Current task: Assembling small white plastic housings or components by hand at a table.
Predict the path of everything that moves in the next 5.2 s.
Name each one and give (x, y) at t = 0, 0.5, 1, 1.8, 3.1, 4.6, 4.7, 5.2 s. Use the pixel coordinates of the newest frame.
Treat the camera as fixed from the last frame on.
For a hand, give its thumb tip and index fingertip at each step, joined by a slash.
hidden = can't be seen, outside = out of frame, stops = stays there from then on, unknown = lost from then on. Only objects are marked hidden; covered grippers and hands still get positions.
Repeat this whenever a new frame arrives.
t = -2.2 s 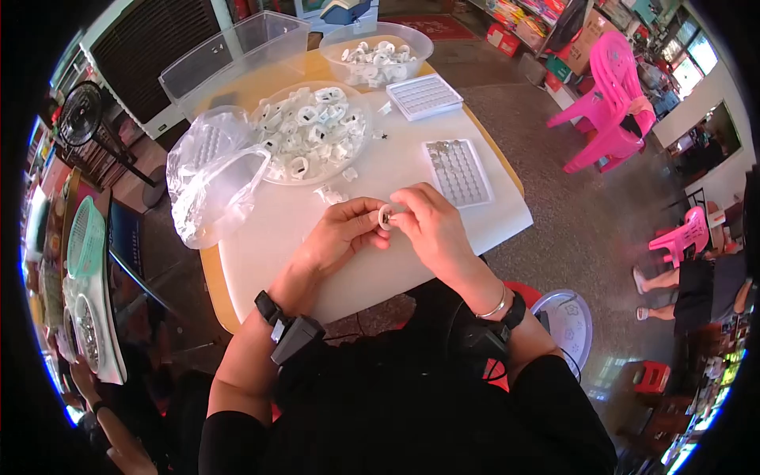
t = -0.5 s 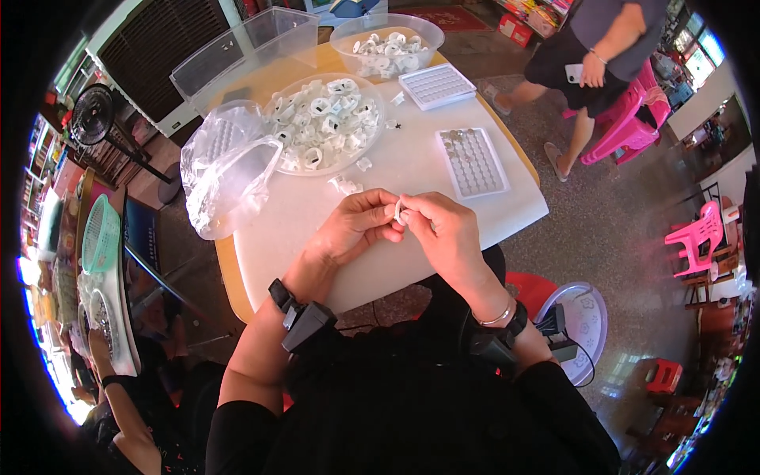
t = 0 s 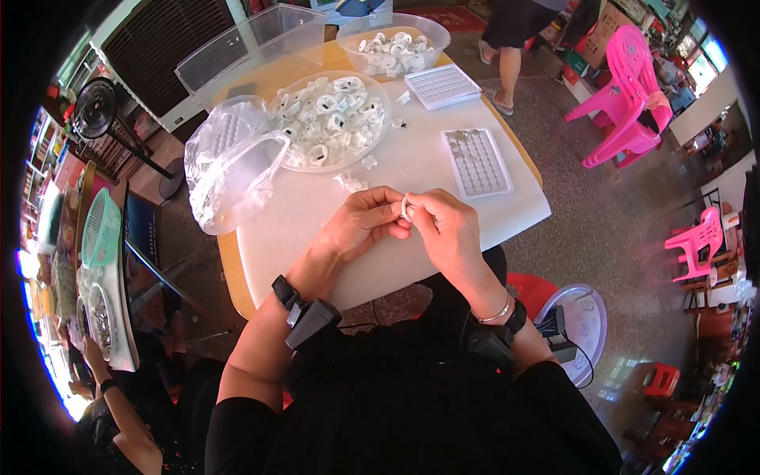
round white plastic LED housing: (406, 210) (409, 211) (409, 208) (409, 205) (403, 197) (390, 192) (389, 194) (380, 192)
left hand: (397, 202)/(409, 204) (400, 204)/(410, 205) (401, 209)/(409, 204) (401, 204)/(411, 200) (392, 199)/(409, 188) (376, 192)/(393, 183) (373, 193)/(391, 184) (368, 191)/(385, 184)
right hand: (416, 206)/(411, 200) (418, 209)/(414, 202) (416, 212)/(415, 199) (409, 219)/(416, 204) (421, 190)/(419, 192) (420, 217)/(412, 207) (416, 216)/(407, 208) (400, 213)/(401, 207)

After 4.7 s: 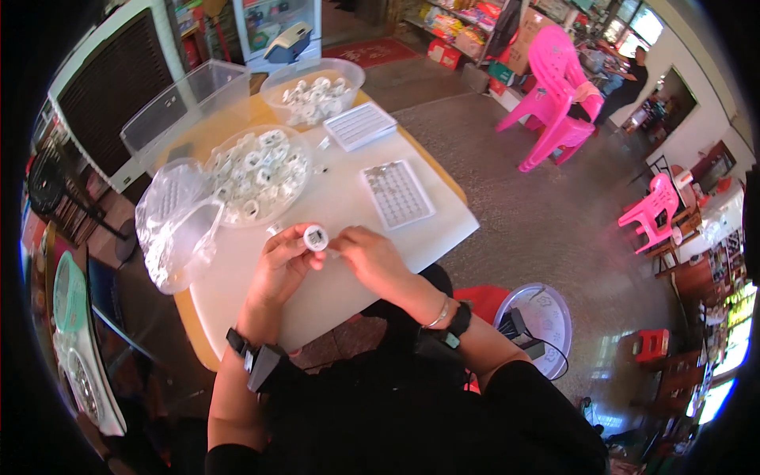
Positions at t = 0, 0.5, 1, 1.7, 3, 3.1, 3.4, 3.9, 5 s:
round white plastic LED housing: (316, 237) (308, 237) (313, 240) (331, 243) stops
left hand: (301, 239)/(317, 228) (297, 238)/(312, 229) (302, 242)/(316, 230) (322, 245)/(335, 230) (321, 246)/(337, 235) (321, 246)/(337, 235) (321, 240)/(330, 231) (327, 243)/(335, 233) (323, 242)/(326, 238)
right hand: (346, 254)/(336, 247) (331, 253)/(331, 247) (350, 237)/(348, 229) (347, 241)/(343, 236) (342, 241)/(338, 229) (341, 242)/(338, 229) (340, 241)/(338, 230) (342, 245)/(338, 230) (336, 247)/(336, 237)

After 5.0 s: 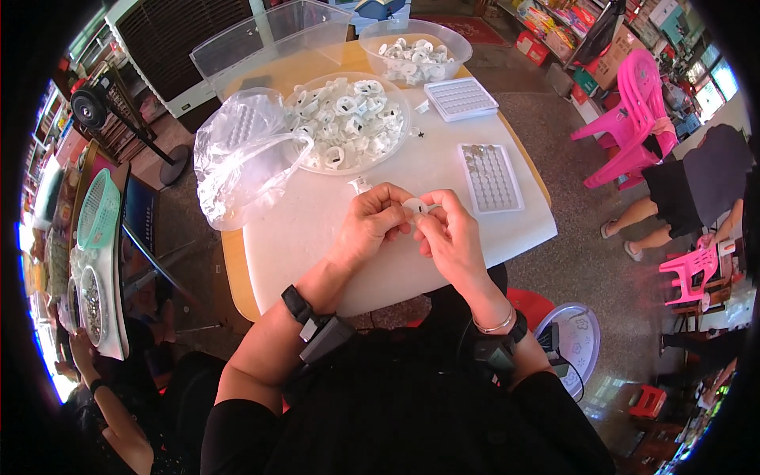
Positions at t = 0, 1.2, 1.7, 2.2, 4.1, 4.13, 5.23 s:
round white plastic LED housing: (416, 208) (436, 48) hidden hidden hidden hidden hidden
round white plastic LED housing: (359, 184) (359, 184) (358, 184) (373, 173) (424, 209) (420, 209) (416, 209)
small white plastic battery cover: (416, 207) (436, 48) hidden hidden hidden hidden hidden
left hand: (409, 209)/(411, 206) (424, 217)/(426, 215) (440, 260)/(439, 255) (437, 250)/(438, 244) (408, 209)/(429, 199) (406, 209)/(426, 199) (402, 206)/(422, 199)
right hand: (422, 218)/(424, 208) (442, 54)/(440, 52) (367, 178)/(362, 167) (394, 173)/(387, 166) (436, 207)/(436, 219) (434, 208)/(433, 220) (437, 210)/(435, 203)

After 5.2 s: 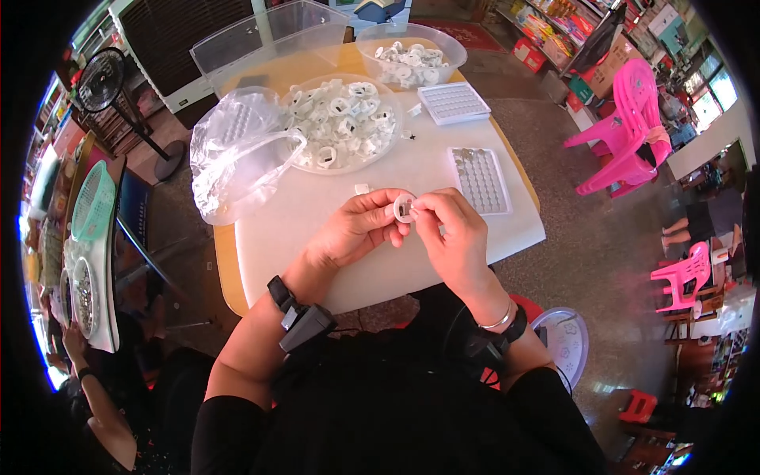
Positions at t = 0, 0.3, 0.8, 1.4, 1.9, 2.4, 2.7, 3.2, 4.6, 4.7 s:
round white plastic LED housing: (404, 209) (407, 213) (408, 216) (415, 229) (413, 222) (407, 208) (406, 212) (406, 210) (409, 235) (409, 235)
small silver button battery: hidden hidden hidden hidden hidden (426, 199) (410, 212) (411, 209) hidden hidden
left hand: (391, 206)/(411, 200) (395, 208)/(414, 204) (397, 210)/(416, 208) (407, 223)/(423, 222) (403, 216)/(417, 215) (394, 204)/(412, 201) (393, 208)/(411, 204) (393, 204)/(410, 203) (404, 228)/(418, 228) (403, 229)/(418, 231)
right hand: (424, 211)/(422, 204) (421, 224)/(421, 215) (422, 221)/(424, 216) (421, 225)/(425, 213) (472, 168)/(472, 164) (433, 202)/(435, 200) (420, 214)/(421, 210) (421, 214)/(426, 208) (421, 227)/(419, 226) (422, 227)/(420, 227)

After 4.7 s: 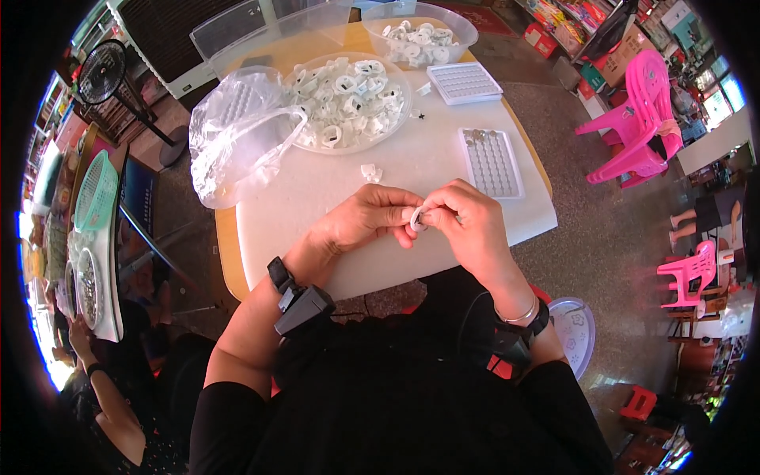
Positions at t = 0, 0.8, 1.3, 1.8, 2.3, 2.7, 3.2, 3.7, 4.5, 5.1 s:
round white plastic LED housing: (418, 218) (417, 201) (417, 199) (424, 199) (435, 191) (431, 189) (414, 194) (410, 178) (339, 146) (353, 166)
left hand: (411, 211)/(427, 214) (407, 194)/(427, 194) (407, 193)/(425, 193) (417, 198)/(427, 194) (425, 194)/(437, 188) (423, 190)/(438, 185) (407, 180)/(419, 194) (394, 175)/(417, 173) (322, 149)/(337, 147) (338, 167)/(354, 162)
right hand: (432, 210)/(429, 210) (426, 205)/(427, 190) (427, 202)/(425, 188) (432, 204)/(425, 181) (441, 201)/(437, 175) (438, 204)/(439, 189) (429, 185)/(425, 174) (424, 176)/(427, 172) (375, 172)/(374, 169) (414, 155)/(408, 157)

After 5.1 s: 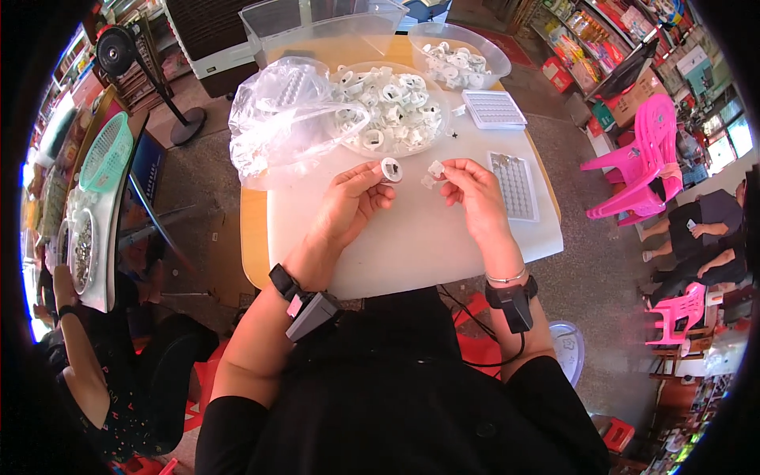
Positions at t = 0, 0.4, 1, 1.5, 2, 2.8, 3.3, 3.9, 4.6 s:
round white plastic LED housing: (391, 170) (395, 170) (398, 171) (402, 176) (410, 187) (416, 190) (414, 190) stops
small white plastic battery cover: (427, 182) (427, 182) (427, 182) (438, 187) (415, 185) (417, 190) (414, 190) stops
left hand: (377, 169)/(392, 166) (382, 169)/(396, 170) (383, 170)/(398, 169) (386, 174)/(402, 171) (395, 185)/(413, 178) (399, 182)/(411, 180) (405, 195)/(412, 184) (399, 196)/(403, 189) (401, 194)/(404, 188)
right hand: (448, 169)/(441, 169) (454, 214)/(449, 202) (441, 215)/(440, 210) (444, 198)/(448, 188) (428, 200)/(423, 190) (426, 197)/(430, 182) (422, 202)/(425, 185) (416, 198)/(418, 192) (421, 195)/(422, 186)

